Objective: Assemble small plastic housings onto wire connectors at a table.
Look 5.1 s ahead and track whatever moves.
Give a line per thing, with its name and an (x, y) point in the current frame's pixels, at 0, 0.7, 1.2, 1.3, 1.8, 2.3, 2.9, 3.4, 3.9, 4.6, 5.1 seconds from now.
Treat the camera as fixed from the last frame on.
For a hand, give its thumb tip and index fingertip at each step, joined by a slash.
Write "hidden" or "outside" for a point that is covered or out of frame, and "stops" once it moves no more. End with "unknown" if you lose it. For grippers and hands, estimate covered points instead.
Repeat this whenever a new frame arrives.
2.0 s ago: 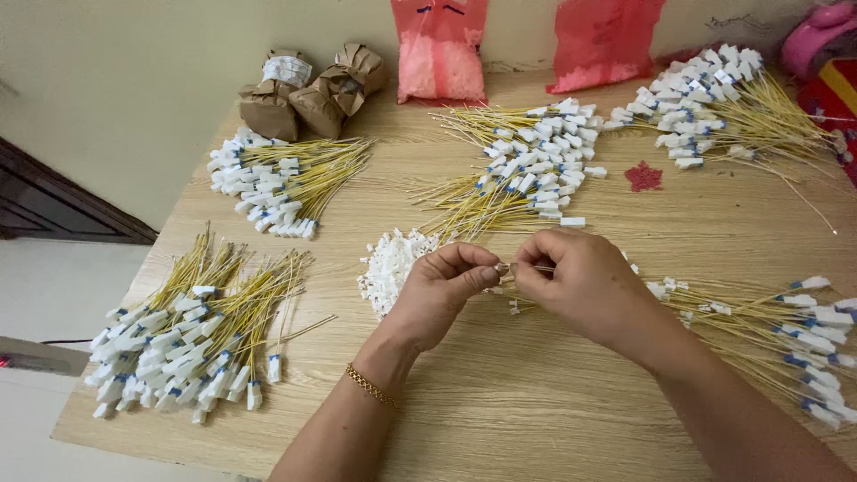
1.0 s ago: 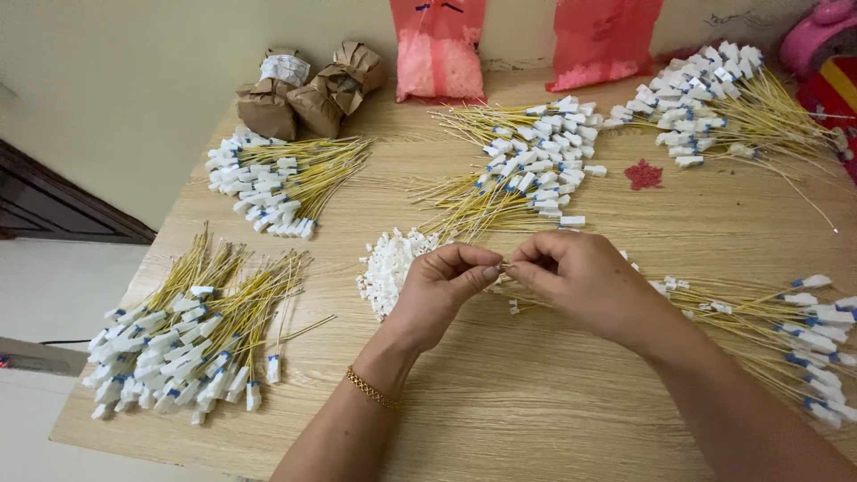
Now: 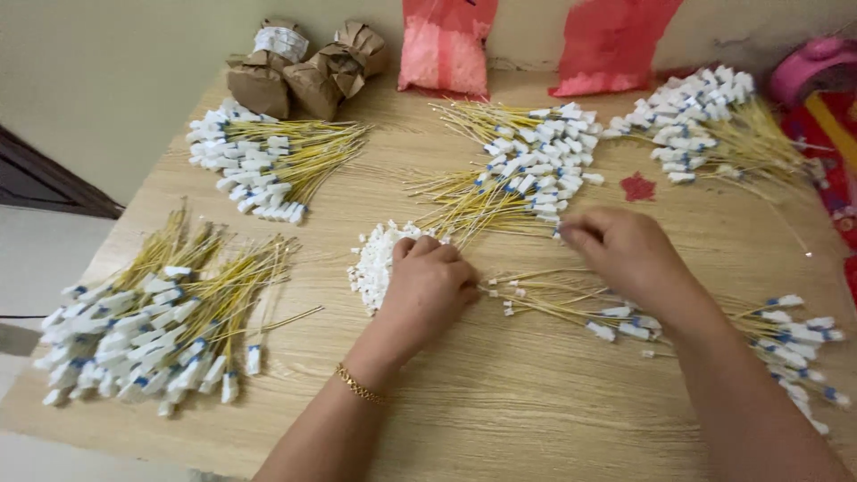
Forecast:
yellow wire with white and blue connector: hidden hidden hidden hidden (472, 186) (538, 253) (521, 255) (519, 245) (526, 255) (537, 259) (546, 256)
left hand: (481, 296)/(473, 283) (468, 276)/(464, 269) (472, 269)/(466, 269) (470, 271)/(464, 271) (452, 222)/(432, 178) (476, 272)/(481, 277) (500, 267)/(502, 263) (494, 261)/(493, 249) (484, 257)/(487, 260) (468, 289)/(462, 285) (474, 241)/(485, 227)
right hand: (569, 242)/(566, 240) (566, 245)/(571, 236) (512, 167)/(501, 159) (512, 163)/(506, 161) (531, 164)/(535, 158) (616, 254)/(618, 260) (511, 266)/(504, 263) (512, 253)/(506, 256) (510, 265)/(508, 258) (516, 272)/(515, 270) (522, 264)/(521, 267)

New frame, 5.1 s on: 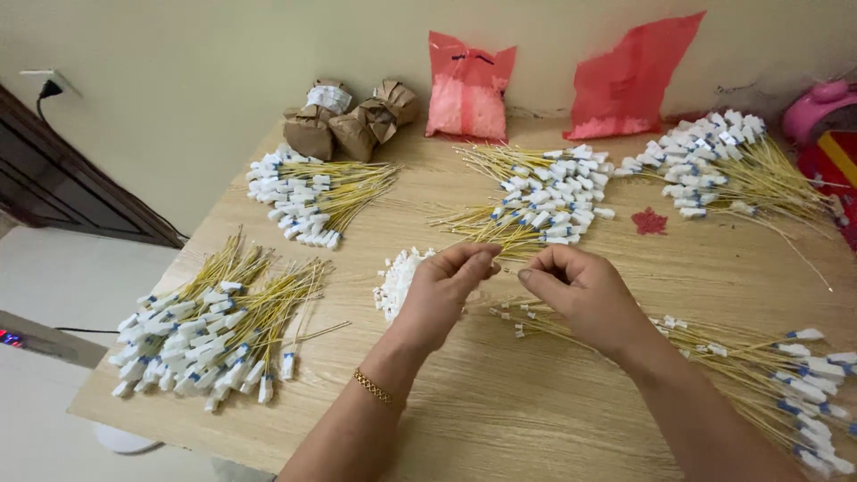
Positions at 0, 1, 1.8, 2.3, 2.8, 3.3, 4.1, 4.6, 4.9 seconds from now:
yellow wire with white and blue connector: (549, 274) (544, 276) (547, 276) (549, 279) (550, 278) (549, 283) (597, 297) hidden hidden
small white plastic housing: hidden (501, 272) (505, 273) (505, 272) (506, 271) (506, 277) (539, 291) hidden hidden
left hand: (486, 260)/(496, 248) (488, 266)/(498, 260) (493, 268)/(501, 260) (494, 270)/(501, 263) (497, 272)/(504, 258) (498, 277)/(504, 266) (501, 279)/(503, 257) (453, 257)/(451, 230) (449, 253)/(446, 228)
right hand: (528, 281)/(527, 284) (524, 286)/(523, 288) (529, 286)/(530, 290) (528, 288)/(531, 290) (530, 286)/(532, 291) (527, 290)/(529, 294) (560, 300)/(563, 306) (488, 204)/(485, 203) (487, 211)/(489, 208)

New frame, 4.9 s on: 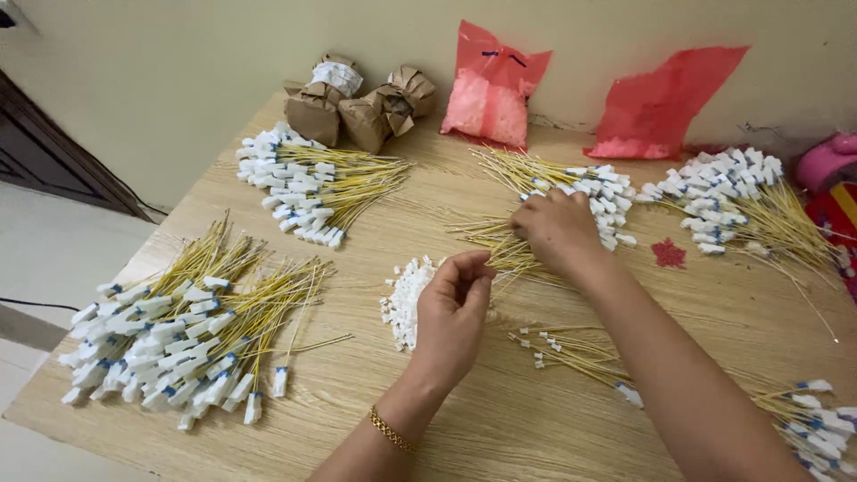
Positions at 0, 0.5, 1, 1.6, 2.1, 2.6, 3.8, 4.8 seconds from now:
yellow wire with white and blue connector: hidden (526, 258) (588, 288) (568, 311) (581, 317) (578, 320) (589, 321) (583, 326)
left hand: (490, 282)/(491, 254) (539, 304)/(524, 261) (528, 306)/(532, 310) (541, 317)/(540, 310) (534, 308)/(538, 305) (534, 313)/(535, 310) (504, 304)/(502, 299) (539, 320)/(537, 317)
right hand: (517, 232)/(519, 229) (563, 269)/(563, 262) (648, 284)/(646, 269) (552, 316)/(543, 312) (560, 321)/(551, 315) (556, 324)/(552, 322) (564, 326)/(558, 331) (557, 330)/(558, 341)

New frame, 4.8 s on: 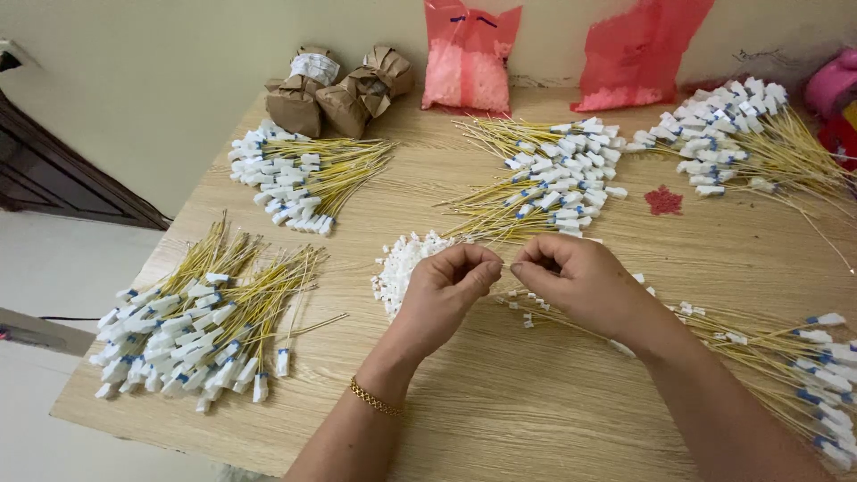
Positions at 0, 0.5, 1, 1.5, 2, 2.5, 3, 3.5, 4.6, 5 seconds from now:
yellow wire with white and blue connector: hidden hidden hidden hidden hidden hidden hidden hidden (513, 267) (547, 268)
small white plastic housing: hidden (492, 259) (497, 266) (500, 266) (502, 269) (506, 271) (506, 272) hidden hidden hidden
left hand: (500, 267)/(501, 264) (488, 263)/(493, 247) (493, 271)/(497, 251) (494, 273)/(499, 255) (492, 270)/(503, 258) (497, 273)/(507, 259) (500, 272)/(510, 259) (461, 244)/(465, 224) (531, 276)/(511, 223) (506, 282)/(503, 294)
right hand: (519, 273)/(522, 284) (522, 271)/(524, 275) (520, 272)/(526, 279) (522, 276)/(528, 286) (526, 276)/(532, 284) (528, 281)/(535, 286) (519, 283)/(520, 291) (562, 271)/(562, 277) (532, 277)/(540, 247) (581, 275)/(581, 236)

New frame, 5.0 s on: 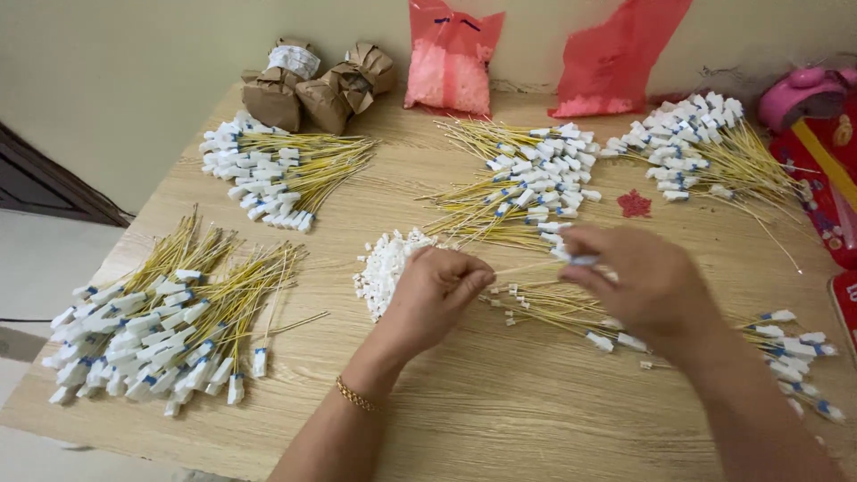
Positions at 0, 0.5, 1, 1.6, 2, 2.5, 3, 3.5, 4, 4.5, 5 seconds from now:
yellow wire with white and blue connector: (536, 266) (518, 262) (521, 259) (529, 262) (525, 261) (535, 261) (532, 268) (533, 271) stops
left hand: (495, 280)/(492, 292) (490, 266)/(495, 268) (487, 265)/(490, 258) (485, 261)/(485, 253) (486, 260)/(485, 261) (461, 307)/(453, 291) (473, 269)/(466, 265) (480, 270)/(482, 254) (483, 276)/(486, 260) stops
right hand: (569, 274)/(570, 236) (502, 266)/(495, 265) (516, 265)/(506, 269) (515, 268)/(506, 274) (507, 264)/(503, 262) (517, 264)/(509, 268) (512, 274)/(510, 281) (513, 283)/(512, 288) (514, 281)/(514, 287) (508, 281)/(512, 288) (507, 283)/(509, 288)

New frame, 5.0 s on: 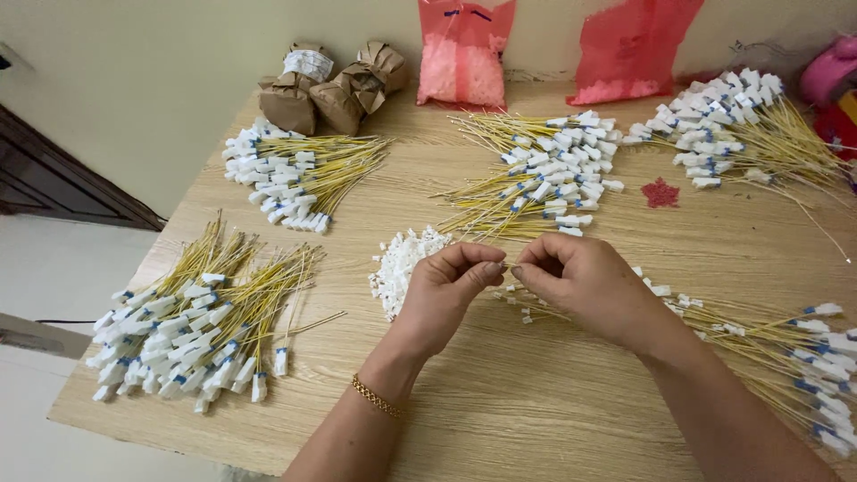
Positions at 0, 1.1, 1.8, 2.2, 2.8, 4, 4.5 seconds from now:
yellow wire with white and blue connector: (544, 269) (587, 281) hidden hidden hidden hidden hidden
yellow wire with white and blue connector: hidden hidden (497, 203) (494, 246) (518, 245) (541, 251) (537, 254)
small white plastic housing: (505, 266) (526, 279) hidden hidden hidden hidden hidden
left hand: (498, 266)/(500, 252) (464, 245)/(467, 222) (462, 235)/(463, 210) (510, 253)/(487, 211) (492, 254)/(497, 261) (453, 241)/(449, 224) (478, 263)/(475, 260)
right hand: (520, 276)/(523, 281) (563, 277)/(565, 281) (537, 202)/(533, 187) (520, 241)/(520, 228) (526, 254)/(513, 241) (524, 259)/(521, 259) (518, 260)/(518, 261)

